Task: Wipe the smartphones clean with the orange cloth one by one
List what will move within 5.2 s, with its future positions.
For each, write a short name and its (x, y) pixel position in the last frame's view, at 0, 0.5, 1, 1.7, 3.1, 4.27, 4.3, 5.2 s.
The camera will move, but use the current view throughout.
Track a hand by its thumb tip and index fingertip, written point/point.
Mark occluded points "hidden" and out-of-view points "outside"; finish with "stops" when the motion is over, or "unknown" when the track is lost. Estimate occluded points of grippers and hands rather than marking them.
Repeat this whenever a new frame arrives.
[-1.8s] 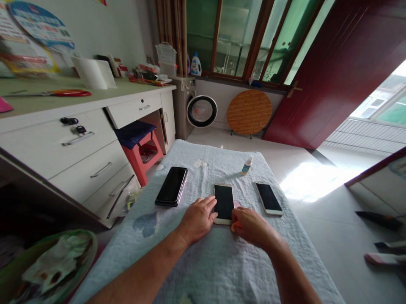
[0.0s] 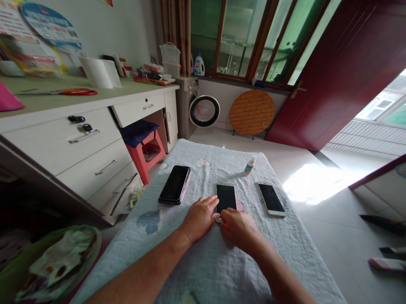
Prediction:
orange cloth: (224, 222) (224, 224) (236, 224) (224, 223) (216, 202) hidden hidden hidden
left hand: (218, 213)/(221, 202) (218, 213)/(220, 201) (218, 214)/(221, 201) (218, 214)/(220, 201) (237, 252)/(238, 227) (238, 254)/(238, 224) (239, 254)/(238, 224) (236, 252)/(238, 225)
right hand: (226, 223)/(225, 224) (225, 222)/(224, 223) (240, 225)/(238, 226) (225, 222)/(225, 223) (218, 202)/(213, 206) (218, 211)/(216, 217) (218, 213)/(217, 218) (218, 185)/(215, 190)

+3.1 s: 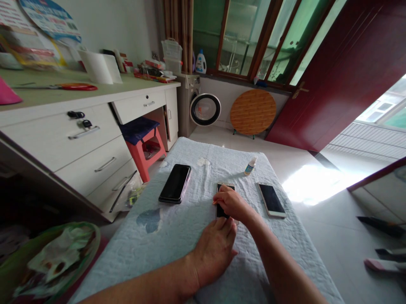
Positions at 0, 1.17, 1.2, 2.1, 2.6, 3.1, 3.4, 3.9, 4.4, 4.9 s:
right hand: (218, 201)/(213, 205) (218, 211)/(217, 217) (218, 212)/(217, 218) (219, 185)/(216, 189) (217, 190)/(216, 195) (218, 217)/(218, 222) (216, 200)/(215, 205) (219, 182)/(216, 185) (218, 188)/(216, 193) (219, 214)/(217, 220)

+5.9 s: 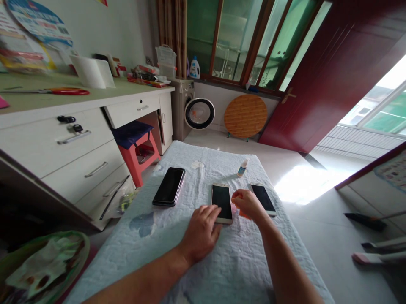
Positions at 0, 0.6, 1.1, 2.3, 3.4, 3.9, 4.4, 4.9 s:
orange cloth: (244, 212) (239, 218) (235, 214) (227, 217) hidden (231, 220) (226, 201) (220, 207)
left hand: (219, 225)/(223, 210) (220, 226)/(215, 207) (220, 222)/(216, 208) (216, 214)/(221, 199) (207, 212)/(208, 200) (209, 221)/(213, 206) (209, 222)/(212, 202) (210, 223)/(211, 201)
right hand: (235, 200)/(232, 201) (231, 203)/(230, 205) (230, 199)/(229, 201) (220, 204)/(220, 203) unknown

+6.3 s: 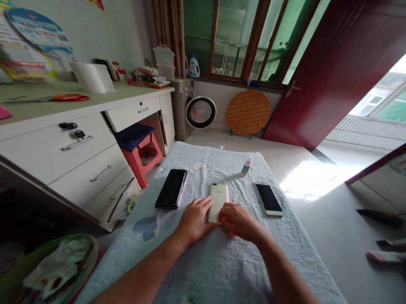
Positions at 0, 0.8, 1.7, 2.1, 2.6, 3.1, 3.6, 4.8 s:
orange cloth: (225, 221) (219, 205) (221, 191) (220, 199) (220, 200) (225, 189) (224, 209) (235, 222)
right hand: (224, 221)/(219, 224) (218, 205)/(215, 208) (221, 196)/(217, 191) (223, 200)/(217, 197) (220, 201)/(217, 200) (225, 192)/(223, 190) (225, 209)/(224, 216) (232, 217)/(233, 225)

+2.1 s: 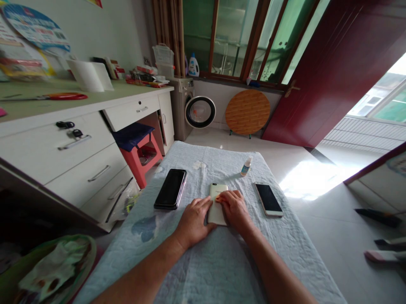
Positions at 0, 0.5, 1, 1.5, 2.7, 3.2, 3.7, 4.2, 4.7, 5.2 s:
orange cloth: (220, 199) (220, 200) (225, 189) (224, 209) (234, 223) (223, 196) (224, 186) (212, 185) (229, 186) (219, 190)
right hand: (222, 200)/(217, 197) (220, 201)/(216, 200) (225, 192)/(223, 190) (224, 209)/(223, 216) (232, 218)/(233, 225) (224, 198)/(222, 200) (222, 188)/(222, 190) (211, 185)/(212, 189) (227, 186)/(227, 190) (218, 192)/(218, 193)

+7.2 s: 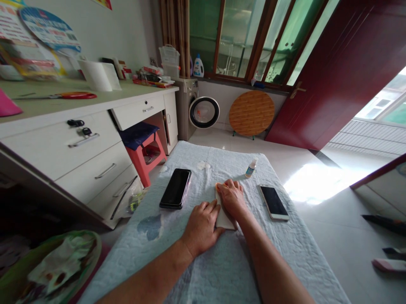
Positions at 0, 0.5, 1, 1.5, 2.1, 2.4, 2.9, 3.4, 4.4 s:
orange cloth: (219, 187) (217, 186) (216, 186) (225, 186) (231, 187) (223, 190) (225, 189) (234, 193) (223, 184)
right hand: (219, 189)/(217, 191) (214, 196)/(212, 199) (215, 189)/(214, 191) (224, 186)/(224, 190) (232, 188)/(231, 191) (223, 192)/(222, 194) (226, 190)/(225, 193) (234, 194)/(234, 195) (224, 186)/(221, 187)

